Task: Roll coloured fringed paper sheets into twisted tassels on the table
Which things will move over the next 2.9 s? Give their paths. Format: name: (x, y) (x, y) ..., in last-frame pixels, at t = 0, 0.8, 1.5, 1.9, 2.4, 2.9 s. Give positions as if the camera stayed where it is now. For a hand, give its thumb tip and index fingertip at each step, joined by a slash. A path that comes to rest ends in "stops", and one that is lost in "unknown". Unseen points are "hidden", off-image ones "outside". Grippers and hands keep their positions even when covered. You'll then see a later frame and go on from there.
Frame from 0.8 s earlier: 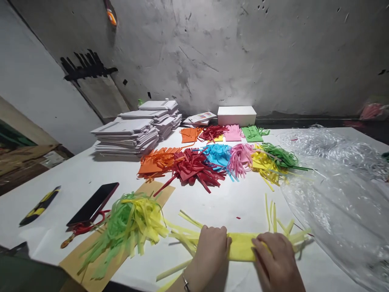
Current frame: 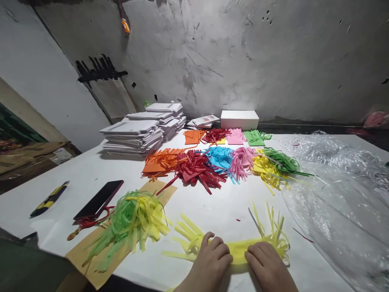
yellow fringed paper sheet: (238, 251) (230, 250) (238, 253) (234, 252) (236, 253) (242, 255)
left hand: (230, 257)/(232, 262) (220, 248)/(224, 247) (221, 248)/(223, 254) (224, 247)/(227, 253) stops
right hand: (252, 260)/(244, 260) (241, 250)/(238, 261) (260, 250)/(258, 256) (244, 250)/(242, 262) (248, 252)/(245, 259) (259, 256)/(260, 264)

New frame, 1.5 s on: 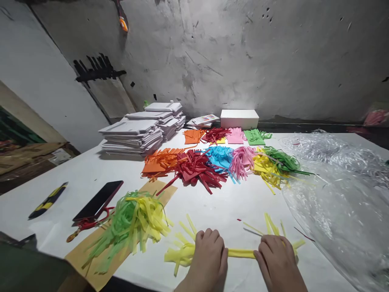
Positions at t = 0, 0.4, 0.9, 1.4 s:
right hand: (261, 250)/(259, 256) (245, 250)/(243, 262) (250, 252)/(246, 259) (261, 256)/(262, 264)

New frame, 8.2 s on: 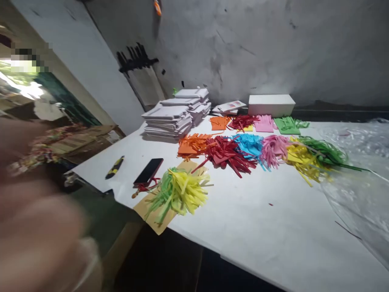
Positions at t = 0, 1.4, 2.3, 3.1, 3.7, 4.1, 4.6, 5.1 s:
stack of pink fringed sheets: (275, 149) (275, 149) (275, 149) (266, 158) (268, 159) stops

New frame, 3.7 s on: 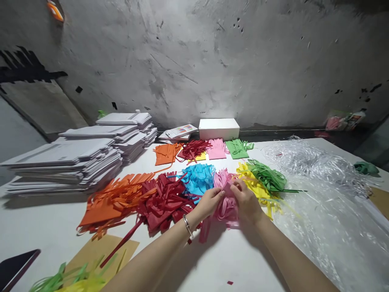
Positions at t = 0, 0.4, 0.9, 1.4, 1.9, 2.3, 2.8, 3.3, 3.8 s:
pink fringed paper sheet: hidden hidden hidden hidden hidden hidden hidden (240, 202) (286, 181)
stack of pink fringed sheets: (225, 199) (223, 200) (225, 200) (226, 200) (226, 203) (227, 202) (228, 203) (224, 192) (206, 176)
left hand: (227, 191)/(222, 199) (224, 187)/(221, 198) (228, 196)/(229, 198) (227, 199)/(227, 203) (228, 199)/(222, 205) (223, 199)/(222, 204) (223, 198)/(226, 195) (223, 208)/(225, 212) (199, 157)/(194, 155)
right hand: (233, 192)/(226, 189) (227, 192)/(226, 190) (226, 193)/(225, 194) (230, 197)/(224, 199) (229, 198)/(229, 205) (233, 196)/(233, 201) (234, 193)/(229, 195) (244, 187)/(244, 190) (302, 178)/(296, 177)

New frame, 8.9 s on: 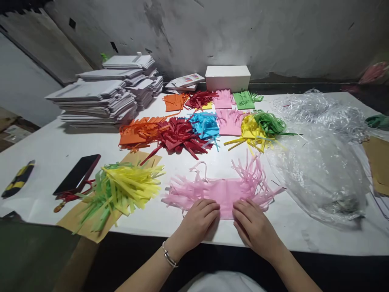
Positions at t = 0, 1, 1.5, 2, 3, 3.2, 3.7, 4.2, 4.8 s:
left hand: (218, 215)/(223, 213) (213, 197)/(213, 203) (213, 189)/(212, 195) (218, 204)/(221, 207) (215, 197)/(214, 195) (215, 201)/(217, 205) (211, 201)/(212, 204) (214, 202)/(216, 205) (214, 202)/(216, 204)
right hand: (238, 220)/(232, 213) (237, 197)/(238, 203) (234, 194)/(232, 195) (229, 205)/(226, 205) (227, 199)/(228, 208) (224, 203)/(225, 207) (239, 197)/(237, 200) (226, 200)/(228, 209) (233, 198)/(233, 203)

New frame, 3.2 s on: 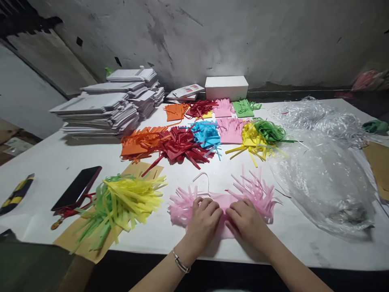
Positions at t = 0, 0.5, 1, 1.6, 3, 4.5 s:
pink fringed paper sheet: (224, 211) (229, 212) (225, 213) (228, 212) hidden (332, 261)
pink fringed paper sheet: (225, 226) (225, 226) (225, 226) (225, 226) (235, 206) (249, 197)
left hand: (219, 213)/(222, 217) (215, 212)/(216, 216) (219, 214)/(221, 217) (218, 213)/(220, 216) (223, 208)/(226, 198) (317, 186)/(317, 190)
right hand: (228, 214)/(230, 219) (244, 207)/(242, 211) (231, 211)/(233, 221) (238, 208)/(237, 214) unknown

